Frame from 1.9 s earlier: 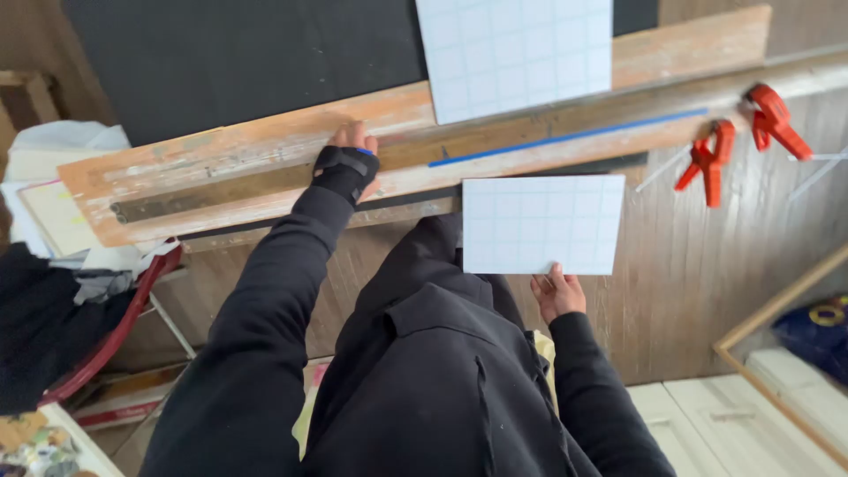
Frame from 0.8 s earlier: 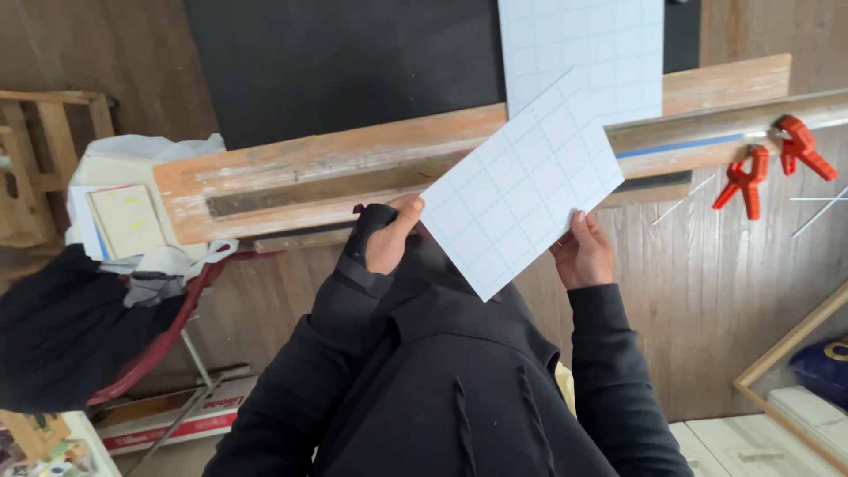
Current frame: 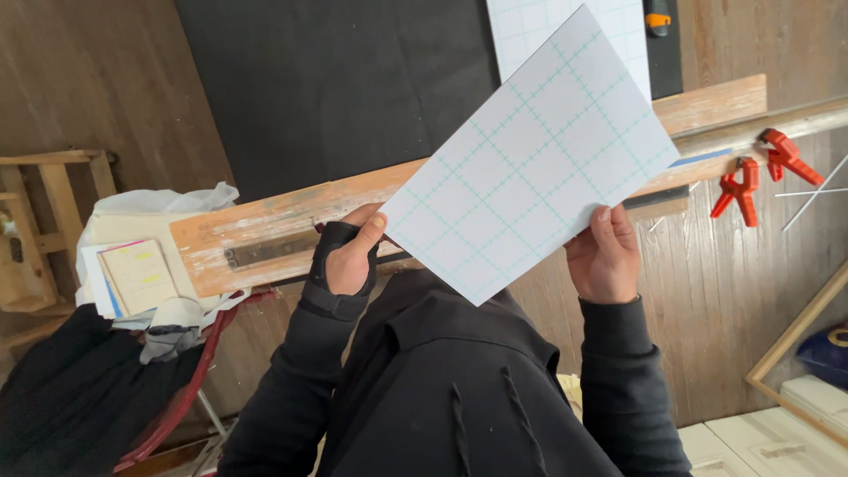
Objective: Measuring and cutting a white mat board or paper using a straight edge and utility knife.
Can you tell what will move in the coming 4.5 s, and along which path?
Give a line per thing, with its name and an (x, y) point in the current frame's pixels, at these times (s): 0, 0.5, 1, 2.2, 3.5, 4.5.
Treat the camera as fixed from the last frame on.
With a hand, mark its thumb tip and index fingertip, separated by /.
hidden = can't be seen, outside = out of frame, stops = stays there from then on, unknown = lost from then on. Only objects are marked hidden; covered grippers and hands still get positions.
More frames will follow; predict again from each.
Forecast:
small white gridded board: (527, 159) (555, 155) (575, 124) (557, 129) (475, 125) (454, 126)
left hand: (379, 214)/(400, 210) (401, 221)/(427, 198) (424, 217)/(438, 194) (462, 240)/(490, 219) (416, 231)/(420, 202) (425, 221)/(422, 181)
right hand: (607, 209)/(588, 187) (631, 228)/(622, 197) (629, 230)/(623, 201) (684, 167)/(641, 149) (552, 221)/(539, 199) (441, 226)/(462, 158)

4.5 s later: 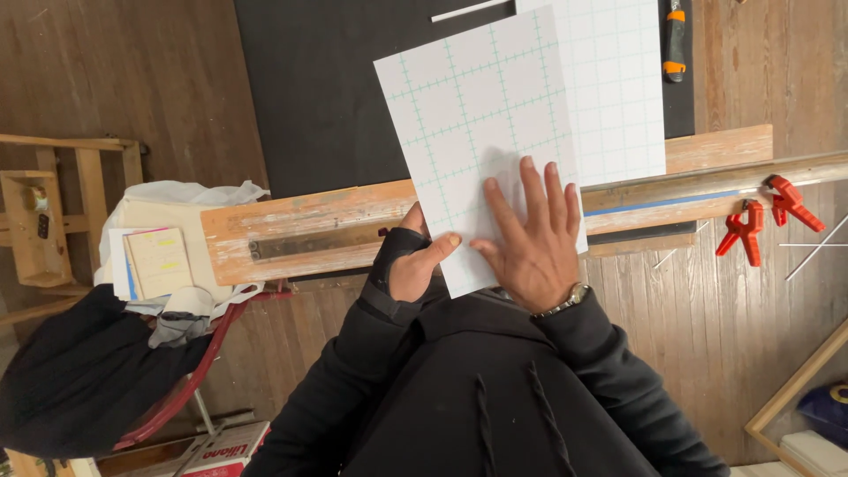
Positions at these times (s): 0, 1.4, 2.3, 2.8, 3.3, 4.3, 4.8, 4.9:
small white gridded board: (482, 148) (509, 161) (472, 115) outside outside hidden hidden hidden
long white gridded board: (610, 86) (610, 86) (610, 86) (610, 86) (610, 86) (564, 132) (534, 140) (533, 134)
left hand: (454, 235)/(453, 198) (458, 231)/(461, 195) (382, 166)/(356, 122) (376, 165)/(358, 105) (369, 165)/(354, 106) (436, 212)/(439, 202) (479, 215)/(483, 204) (483, 214)/(485, 203)
right hand: (469, 241)/(495, 180) (442, 210)/(447, 153) (495, 124)/(493, 130) outside unknown

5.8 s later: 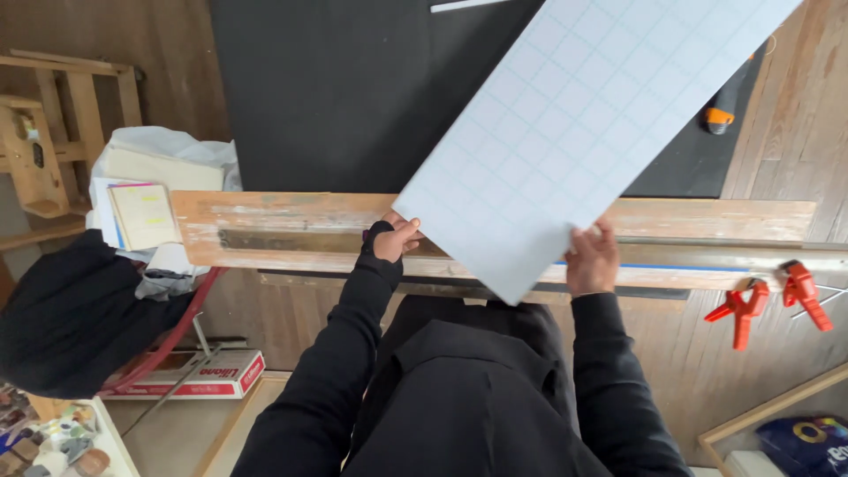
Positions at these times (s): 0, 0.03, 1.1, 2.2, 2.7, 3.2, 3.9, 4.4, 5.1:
long white gridded board: (583, 126) (577, 122) (553, 126) (521, 117) (528, 120) (517, 120) (509, 115) (478, 130) (443, 74)
light wooden picture frame: hidden hidden hidden (424, 192) (429, 201) (417, 193) (355, 159) (291, 149) (313, 71)
left hand: (416, 221)/(415, 220) (412, 221)/(411, 218) (380, 235)/(382, 231) (392, 207)/(394, 203) (392, 223)/(389, 210) (386, 218)/(381, 203) (318, 172)/(304, 160) (259, 150)/(251, 138) (275, 91)/(256, 58)
right hand: (576, 231)/(589, 217) (560, 234)/(570, 222) outside (482, 250)/(465, 248) (560, 201)/(576, 204) (561, 170)/(571, 157) (503, 202)/(511, 192) (421, 207)/(416, 206) (450, 105)/(447, 116)

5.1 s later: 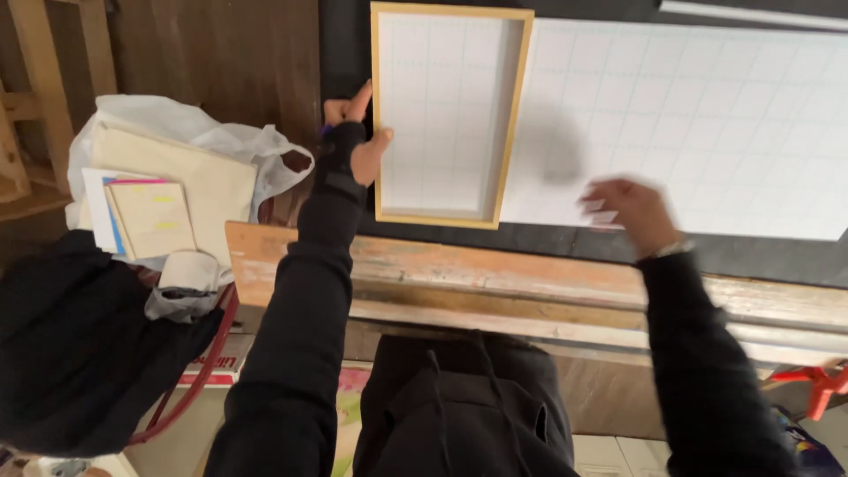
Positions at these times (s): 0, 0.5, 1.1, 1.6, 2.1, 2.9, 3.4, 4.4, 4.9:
light wooden picture frame: (447, 117) (460, 117) (463, 110) (453, 128) (461, 133) (452, 150) (448, 163) stops
green pencil: hidden hidden (690, 66) (708, 115) (697, 96) (585, 145) (514, 177) (475, 214) (496, 146)
left hand: (389, 133)/(371, 88) (399, 133)/(373, 86) (388, 122)/(371, 78) (392, 121)/(367, 78) (452, 201)/(379, 142) (445, 239)/(393, 171) (439, 239)/(402, 174) stops

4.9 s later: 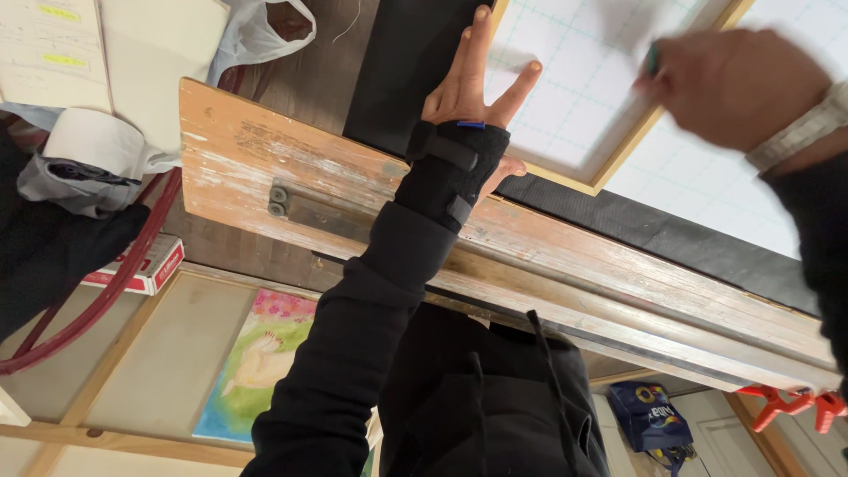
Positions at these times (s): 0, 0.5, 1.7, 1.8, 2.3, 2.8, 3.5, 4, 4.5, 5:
light wooden picture frame: (594, 69) (594, 69) (546, 64) (460, 45) (481, 70) (773, 174) outside outside outside outside
green pencil: (651, 62) hidden (664, 143) (572, 180) (599, 211) (809, 275) outside outside outside outside
left hand: (531, 170)/(543, 68) (541, 166)/(556, 63) (449, 100)/outside (326, 92)/(306, 22) (364, 150)/(371, 117) (648, 217)/(654, 178) (821, 222)/outside outside outside (846, 218)/outside
right hand: (641, 84)/(671, 82) (736, 24)/(738, 12) (599, 147)/(652, 119) (528, 175)/(576, 147) (560, 221)/(596, 181) (763, 276)/(807, 252) outside outside outside outside

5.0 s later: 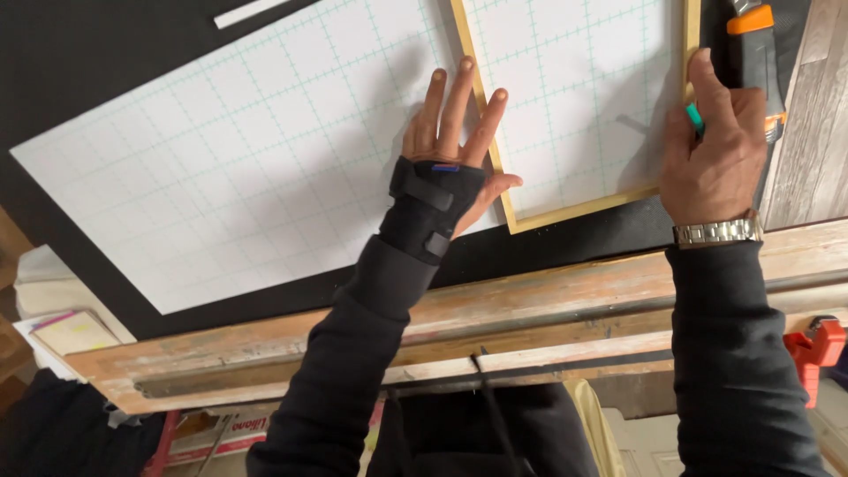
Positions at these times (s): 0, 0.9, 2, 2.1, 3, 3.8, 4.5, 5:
light wooden picture frame: (586, 99) (572, 116) (582, 126) (582, 126) (582, 126) (582, 126) (582, 126) (619, 109)
green pencil: (694, 119) (698, 171) (560, 26) (562, 25) hidden (538, 235) (660, 201) (749, 177)
left hand: (516, 185)/(498, 93) (492, 230)/(482, 165) (495, 236)/(473, 131) (494, 237)/(472, 132) (497, 235)/(471, 136) (495, 232)/(464, 127) (492, 236)/(464, 130) (486, 242)/(457, 125)
right hand: (688, 105)/(705, 57) (661, 149)/(683, 108) (566, 12)/(556, 23) (567, 14)/(559, 27) outside/(491, 6) (528, 230)/(532, 232) (733, 153)/(699, 171) (708, 187)/(715, 181)

